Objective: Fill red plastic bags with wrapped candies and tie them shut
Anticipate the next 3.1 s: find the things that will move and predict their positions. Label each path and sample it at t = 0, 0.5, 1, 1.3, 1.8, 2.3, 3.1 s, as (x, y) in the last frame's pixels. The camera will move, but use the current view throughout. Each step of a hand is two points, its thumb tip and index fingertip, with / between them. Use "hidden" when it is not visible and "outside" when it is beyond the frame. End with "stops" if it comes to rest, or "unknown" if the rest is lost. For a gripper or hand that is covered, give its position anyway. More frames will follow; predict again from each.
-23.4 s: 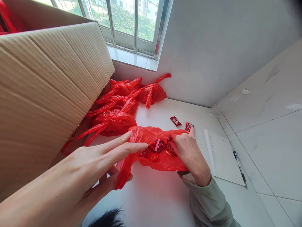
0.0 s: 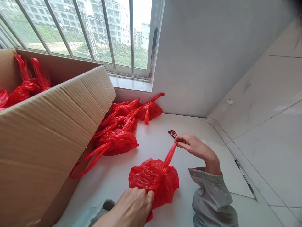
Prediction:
red plastic bag of wrapped candies: (156, 181) (155, 180) (158, 179) (156, 182) (160, 173) (164, 173) (165, 176)
right hand: (177, 144)/(176, 148) (180, 142)/(179, 147) (186, 146)/(180, 144) (186, 177)/(178, 163) (187, 169)/(187, 175) (177, 150)/(173, 155) (170, 159)/(171, 163)

